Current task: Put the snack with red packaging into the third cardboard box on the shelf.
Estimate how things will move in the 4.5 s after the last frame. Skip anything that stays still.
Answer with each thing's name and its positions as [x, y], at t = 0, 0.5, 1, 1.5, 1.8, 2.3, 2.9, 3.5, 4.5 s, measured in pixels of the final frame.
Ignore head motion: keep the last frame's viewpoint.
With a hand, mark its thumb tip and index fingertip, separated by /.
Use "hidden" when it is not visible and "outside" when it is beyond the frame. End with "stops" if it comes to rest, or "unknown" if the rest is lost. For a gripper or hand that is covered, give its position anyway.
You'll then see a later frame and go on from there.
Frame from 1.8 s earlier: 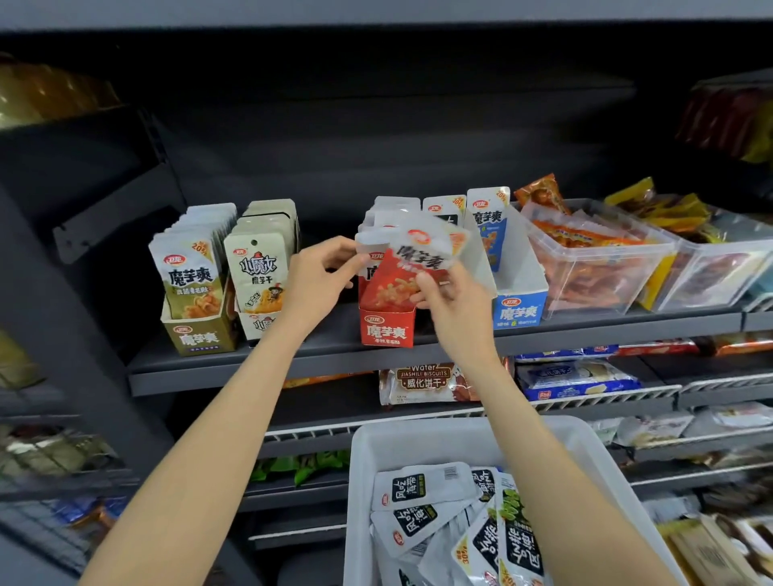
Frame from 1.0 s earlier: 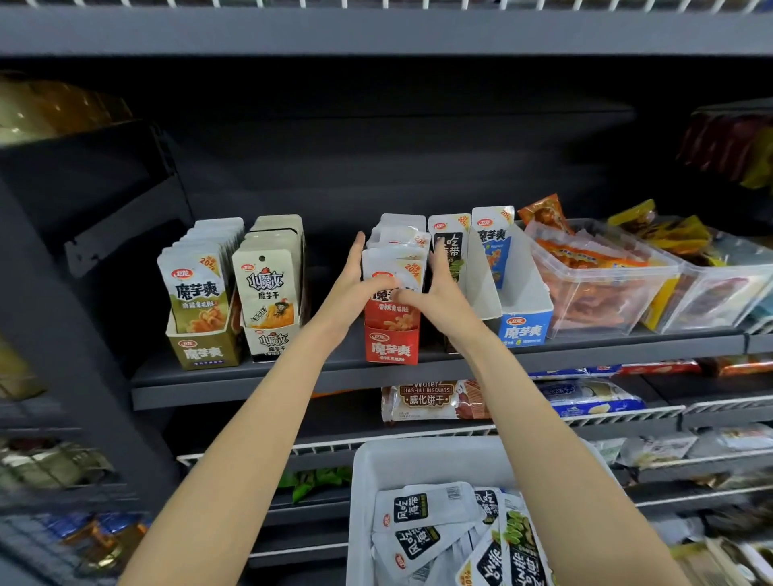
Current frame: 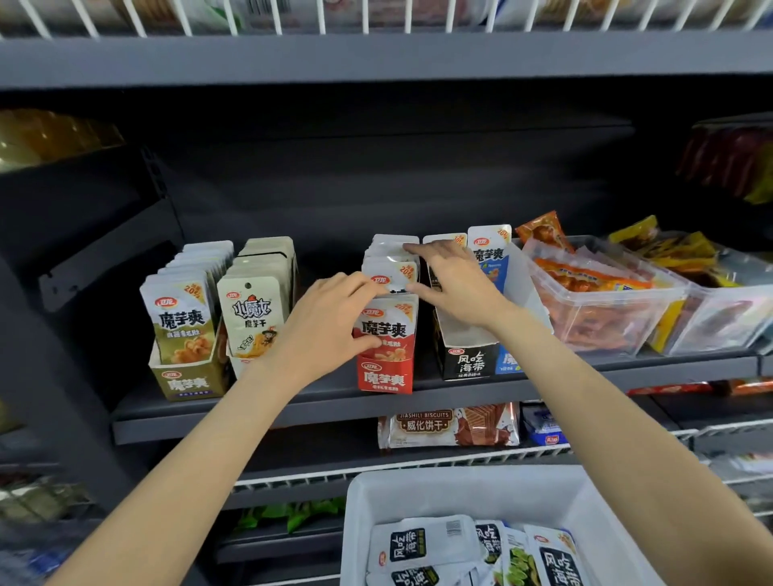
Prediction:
red cardboard display box: [385, 375] [385, 375] [385, 375] [385, 375] [386, 372] [385, 372] [382, 389] stops
left hand: [385, 337]/[387, 283] [378, 342]/[383, 289] [374, 348]/[378, 297] [379, 320]/[335, 258] [378, 273]/[366, 253] [388, 258]/[375, 229] [365, 269]/[362, 241] [366, 274]/[363, 240] [371, 292]/[349, 247]
right hand: [407, 282]/[407, 242] [405, 291]/[392, 279] [416, 263]/[409, 230] [440, 290]/[435, 251] [374, 303]/[394, 262] [407, 269]/[417, 253] [385, 267]/[375, 240] [375, 263]/[381, 231] [380, 324]/[403, 256]

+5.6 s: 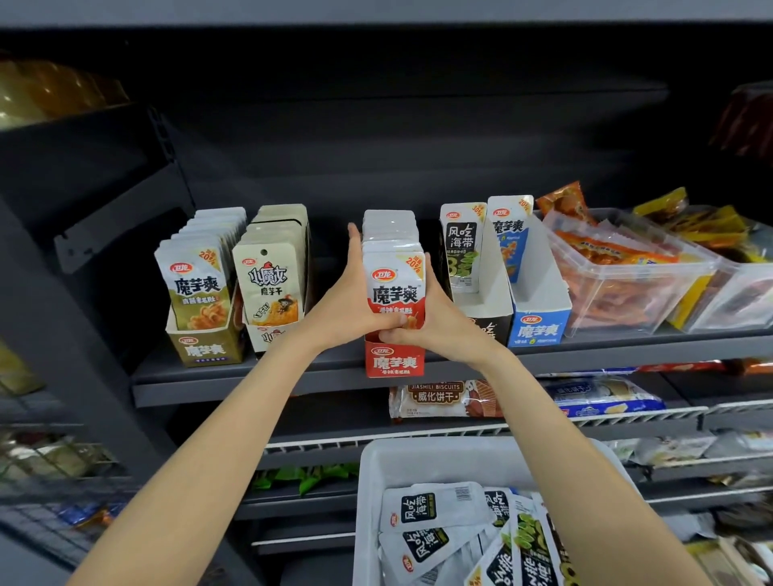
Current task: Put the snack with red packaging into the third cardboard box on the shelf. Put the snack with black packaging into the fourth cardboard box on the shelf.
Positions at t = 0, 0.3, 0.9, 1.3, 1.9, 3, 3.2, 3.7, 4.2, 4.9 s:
red konjac snack packet: [395, 294] [394, 294] [390, 297] [360, 286] [353, 280] [343, 283] stops
red cardboard display box: [395, 358] [393, 358] [391, 358] [365, 341] [361, 335] [350, 341] stops
left hand: [409, 318]/[353, 227] [421, 313]/[384, 240] [401, 333]/[360, 254] [371, 318]/[345, 266] [356, 282]/[313, 230] [352, 330]/[334, 281] [403, 386]/[411, 366] [481, 584]/[460, 498] outside/[459, 528] [476, 578]/[471, 525]
right hand: [371, 336]/[403, 257] [376, 335]/[389, 274] [377, 351]/[407, 272] [338, 332]/[377, 256] [336, 333]/[371, 251] [378, 335]/[386, 279] [445, 394]/[436, 371] outside/[486, 507] outside/[494, 511] outside/[527, 528]

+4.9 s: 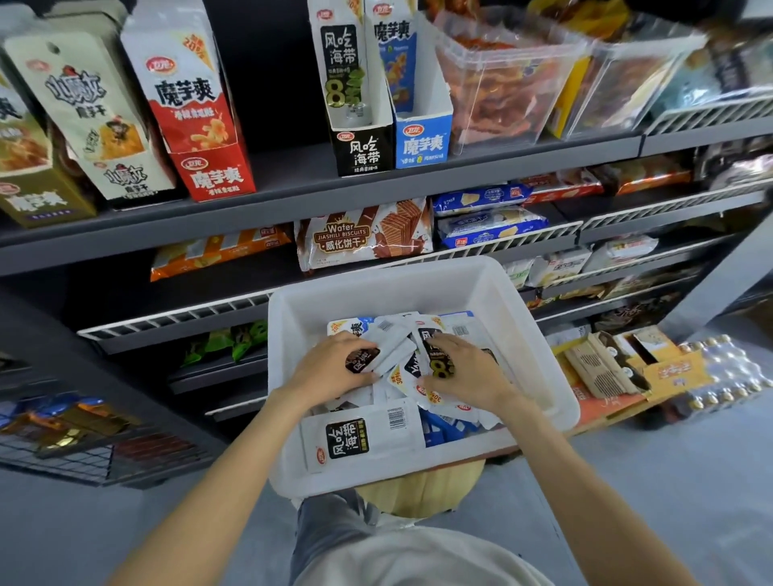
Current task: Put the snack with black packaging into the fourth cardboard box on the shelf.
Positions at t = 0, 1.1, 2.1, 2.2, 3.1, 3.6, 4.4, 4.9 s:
black cardboard display box: [361, 124] [361, 124] [361, 124] [361, 124] [374, 156] [372, 152] [365, 141] [365, 141]
black-and-white kelp packet 1: [377, 353] [362, 311] [332, 9] [327, 3] [329, 63] hidden hidden hidden
black-and-white kelp packet 2: [438, 356] [450, 306] outside [411, 1] [364, 76] [343, 75] stops
black-and-white kelp packet 3: hidden hidden hidden hidden hidden hidden [370, 337] [356, 324]
black-and-white kelp packet 4: hidden hidden [432, 339] [432, 339] [432, 339] [432, 339] [428, 349] [439, 356]
left hand: [382, 374]/[379, 340] [364, 338]/[352, 295] outside outside [324, 3]/[338, 9] [316, 27]/outside [378, 361]/[364, 320] [347, 329]/[351, 333]
right hand: [417, 376]/[427, 334] [436, 310]/[435, 278] [439, 7]/outside [423, 8]/outside [377, 55]/[386, 41] [360, 28]/outside [417, 356]/[432, 334] [431, 365]/[450, 313]

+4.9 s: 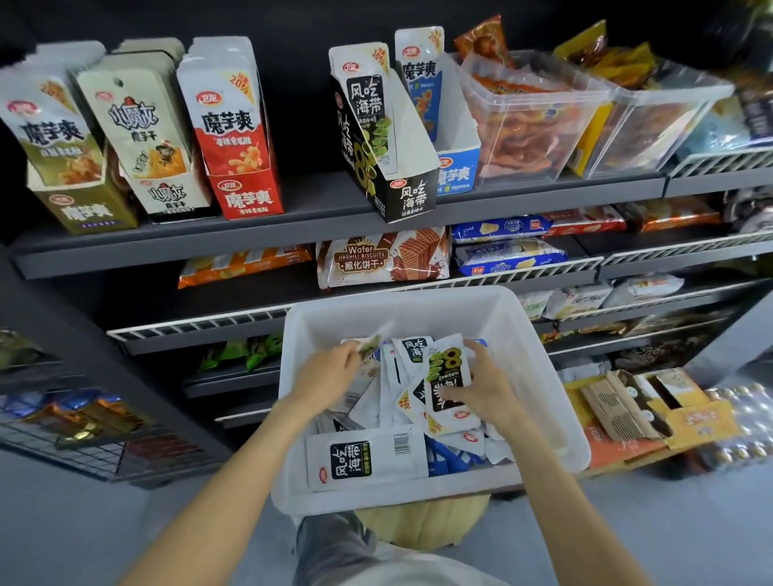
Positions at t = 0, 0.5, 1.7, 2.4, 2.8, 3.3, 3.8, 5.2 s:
black-and-white kelp packet 3: [368, 344] [376, 352] [361, 71] hidden hidden hidden hidden hidden
black-and-white kelp packet 4: [448, 383] [449, 367] [405, 81] [376, 117] [375, 111] [375, 111] [375, 111] hidden
black-and-white kelp packet 5: hidden hidden [416, 352] [416, 352] [416, 352] [416, 352] [424, 366] [342, 90]
black-and-white kelp packet 6: hidden hidden [440, 366] [440, 366] [440, 366] [432, 390] [457, 333] [442, 6]
left hand: [359, 349]/[363, 353] [370, 384]/[357, 331] [364, 48]/[371, 34] [345, 60]/[354, 23] [360, 195]/[372, 207] [400, 380]/[397, 351] [433, 362]/[401, 348] [379, 124]/[334, 42]
right hand: [439, 392]/[462, 341] [466, 373]/[467, 368] [442, 62]/[451, 38] [391, 76]/[401, 39] [428, 229]/[424, 225] [442, 404]/[415, 358] [467, 335]/[469, 332] [457, 54]/[465, 35]

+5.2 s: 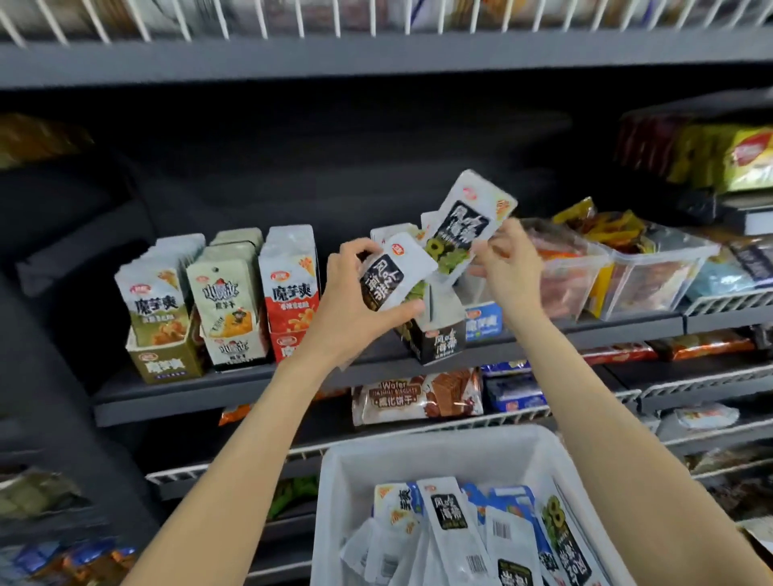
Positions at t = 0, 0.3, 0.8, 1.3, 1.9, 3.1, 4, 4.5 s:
black-and-white kelp packet 5: [389, 278] [369, 277] [410, 228] [432, 256] [416, 278] [416, 278] [416, 278] hidden
black-and-white kelp packet 6: [465, 226] [415, 253] [426, 299] [426, 299] hidden hidden hidden hidden
black-and-white kelp packet 7: [453, 527] [453, 527] [453, 527] [453, 527] [453, 527] [458, 531] [414, 477] [400, 308]
black-and-white kelp packet 8: [512, 551] [512, 551] [512, 551] [512, 551] [512, 551] [517, 557] [531, 503] [504, 357]
left hand: [419, 302]/[385, 250] [370, 242]/[382, 255] [402, 199]/[393, 200] [431, 232]/[421, 222] [406, 270]/[402, 256] [475, 553]/[456, 522] [396, 484]/[400, 454] [392, 310]/[373, 281]
right hand: [476, 241]/[482, 230] [431, 247]/[439, 246] [441, 259]/[446, 246] [447, 262]/[454, 263] [444, 288]/[454, 272] outside/[503, 548] [566, 482]/[561, 472] [541, 340]/[545, 326]

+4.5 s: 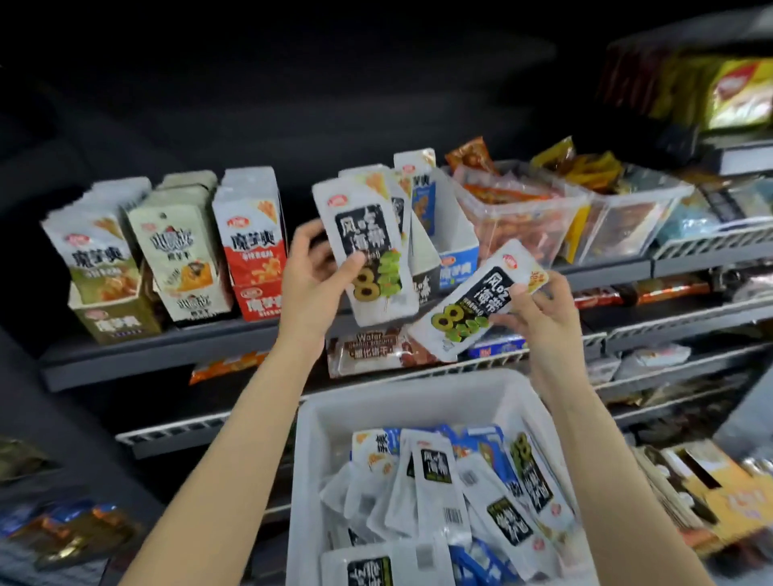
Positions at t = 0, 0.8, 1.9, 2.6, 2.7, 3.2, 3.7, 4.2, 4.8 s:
black-and-white kelp packet 7: [367, 249] [381, 204] hidden hidden hidden hidden hidden hidden hidden
black-and-white kelp packet 8: [478, 301] [422, 169] [389, 230] [389, 230] [389, 230] [389, 230] [389, 230] hidden hidden
black-and-white kelp packet 9: [385, 567] [385, 567] [385, 567] [388, 580] [391, 568] [387, 472] [398, 394] [393, 195] [384, 175]
black-and-white kelp packet 10: hidden hidden hidden [455, 500] [461, 472] [476, 437] [480, 339] [487, 199] [470, 172]
left hand: [362, 256]/[340, 225] [377, 193]/[365, 181] [375, 340]/[380, 336] [361, 572]/[366, 534] [370, 549]/[368, 529] [355, 447]/[353, 422] [361, 338]/[387, 355] [375, 148]/[361, 167] [357, 135]/[345, 160]
right hand: [515, 284]/[520, 270] [447, 148]/[454, 140] [439, 366]/[432, 363] [427, 485]/[440, 452] [459, 467]/[457, 444] [477, 425]/[474, 412] [484, 329]/[483, 318] [493, 190]/[501, 178] [479, 175]/[494, 148]

